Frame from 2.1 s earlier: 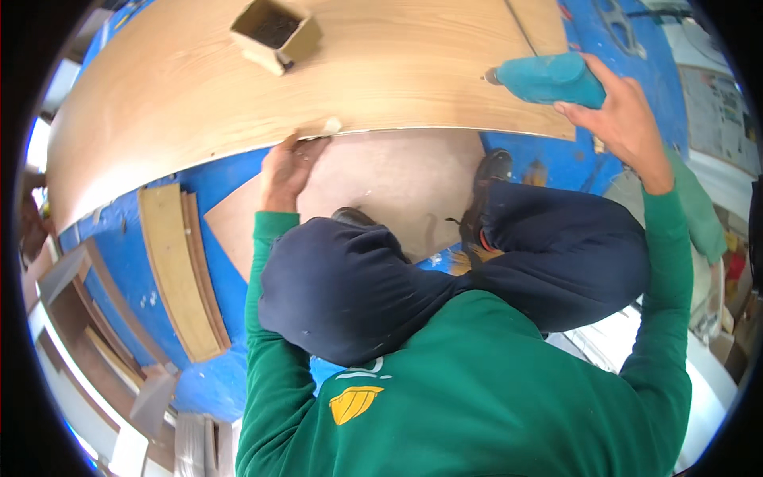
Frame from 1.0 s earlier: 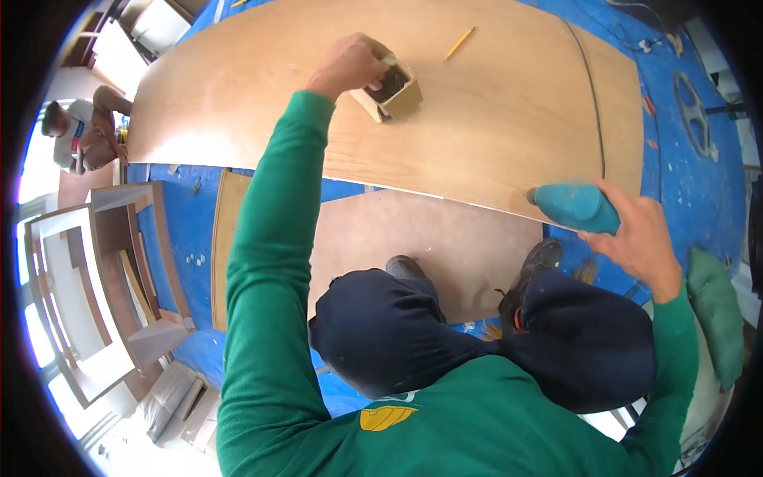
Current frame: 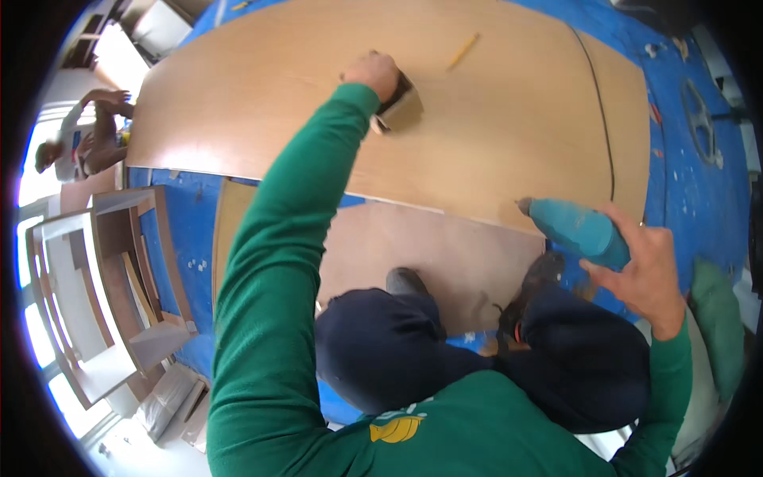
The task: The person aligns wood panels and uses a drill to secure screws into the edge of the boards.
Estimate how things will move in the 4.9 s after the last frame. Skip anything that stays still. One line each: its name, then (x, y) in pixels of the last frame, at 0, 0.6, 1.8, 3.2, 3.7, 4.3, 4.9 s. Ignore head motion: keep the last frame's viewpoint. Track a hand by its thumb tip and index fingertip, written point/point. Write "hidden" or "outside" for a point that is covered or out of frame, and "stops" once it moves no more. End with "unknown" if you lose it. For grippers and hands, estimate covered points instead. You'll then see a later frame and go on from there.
teal electric drill: (578, 231) (628, 211) (555, 224) (518, 238) (515, 234) (504, 247) (505, 236)
small cardboard box of screws: (397, 101) (378, 85) hidden hidden hidden hidden hidden
small dark screw: hidden hidden (493, 193) (487, 207) (485, 207) (437, 229) (437, 225)
left hand: (385, 68)/(383, 70) (362, 54)/(360, 51) (485, 189)/(489, 187) (483, 205)/(488, 200) (478, 206)/(488, 201) (445, 181)/(444, 185) (444, 183)/(444, 184)
right hand: (595, 262)/(604, 208) (631, 242)/(647, 194) (576, 255)/(584, 200) (531, 269)/(534, 215) (527, 264)/(530, 211) (523, 277)/(512, 227) (525, 266)/(511, 212)

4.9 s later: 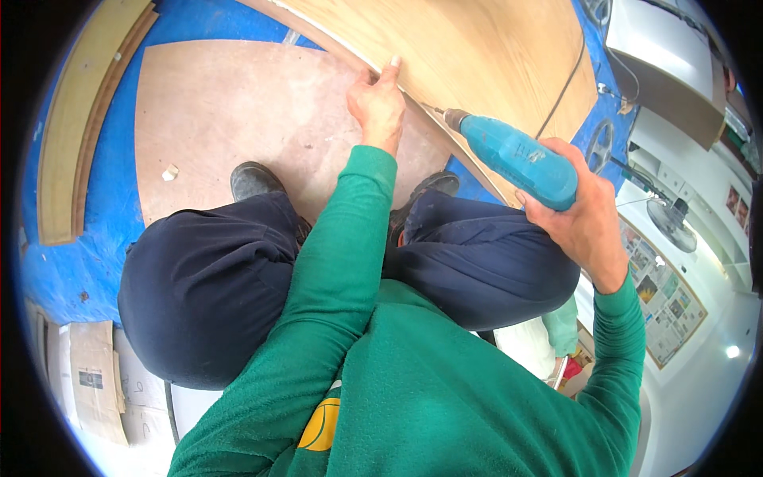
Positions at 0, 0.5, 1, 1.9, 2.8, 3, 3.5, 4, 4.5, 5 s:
teal electric drill: (517, 157) (519, 155) (515, 154) (510, 148) (481, 141) (491, 134) (494, 142) (505, 142) (549, 140) (550, 148)
left hand: (395, 61)/(385, 62) (394, 60)/(385, 66) (393, 60)/(382, 61) (393, 62)/(381, 62) (382, 75)/(380, 73) (376, 59)/(370, 63) (378, 60)/(371, 62) (391, 61)/(370, 68) (411, 42)/(336, 45) outside
right hand: (526, 194)/(542, 143) (528, 190)/(544, 141) (527, 186)/(541, 139) (527, 183)/(533, 135) (499, 184)/(501, 128) (497, 174)/(509, 128) (511, 169)/(507, 134) (517, 176)/(526, 125) (555, 175)/(585, 134) (552, 192)/(581, 147)

